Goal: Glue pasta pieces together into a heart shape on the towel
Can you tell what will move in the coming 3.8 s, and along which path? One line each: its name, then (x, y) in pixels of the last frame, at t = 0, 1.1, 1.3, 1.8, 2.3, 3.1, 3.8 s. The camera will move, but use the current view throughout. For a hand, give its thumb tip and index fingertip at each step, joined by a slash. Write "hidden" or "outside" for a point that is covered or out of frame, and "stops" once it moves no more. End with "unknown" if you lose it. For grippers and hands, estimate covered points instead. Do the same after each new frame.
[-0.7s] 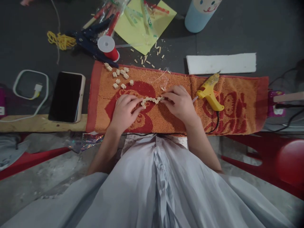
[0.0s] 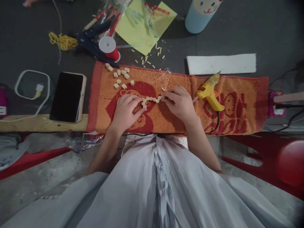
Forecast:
small pasta piece: (163, 98) (163, 98) (163, 98) (173, 99) stops
left hand: (146, 109)/(144, 100) (157, 103)/(158, 98) (157, 102)/(158, 97) (156, 101)/(156, 95) (148, 98)/(151, 97) (115, 81)/(111, 76) (112, 73)/(110, 70)

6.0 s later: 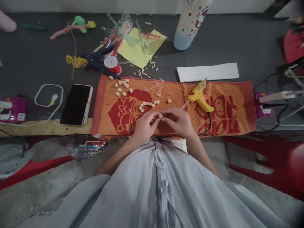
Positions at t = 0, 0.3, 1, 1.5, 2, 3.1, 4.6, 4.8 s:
small pasta piece: (161, 116) (161, 115) (162, 107) (162, 102) stops
left hand: (158, 118)/(161, 115) (157, 117)/(161, 114) (153, 105)/(154, 105) (154, 95)/(154, 96) stops
right hand: (161, 118)/(161, 114) (162, 116)/(161, 115) (163, 109)/(163, 109) (166, 104)/(163, 104) (165, 103)/(162, 103) stops

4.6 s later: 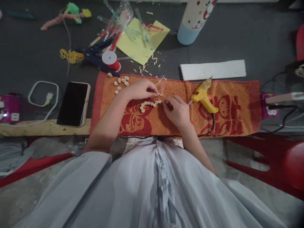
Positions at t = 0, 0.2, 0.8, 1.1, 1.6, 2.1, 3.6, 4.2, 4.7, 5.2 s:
left hand: (157, 96)/(158, 97) (157, 96)/(158, 97) (156, 96)/(158, 97) (156, 96)/(158, 97) (156, 96)/(158, 97) (138, 91)/(148, 93) (134, 104)/(144, 101) (142, 107)/(145, 102) (143, 109)/(145, 103) (143, 109)/(145, 103)

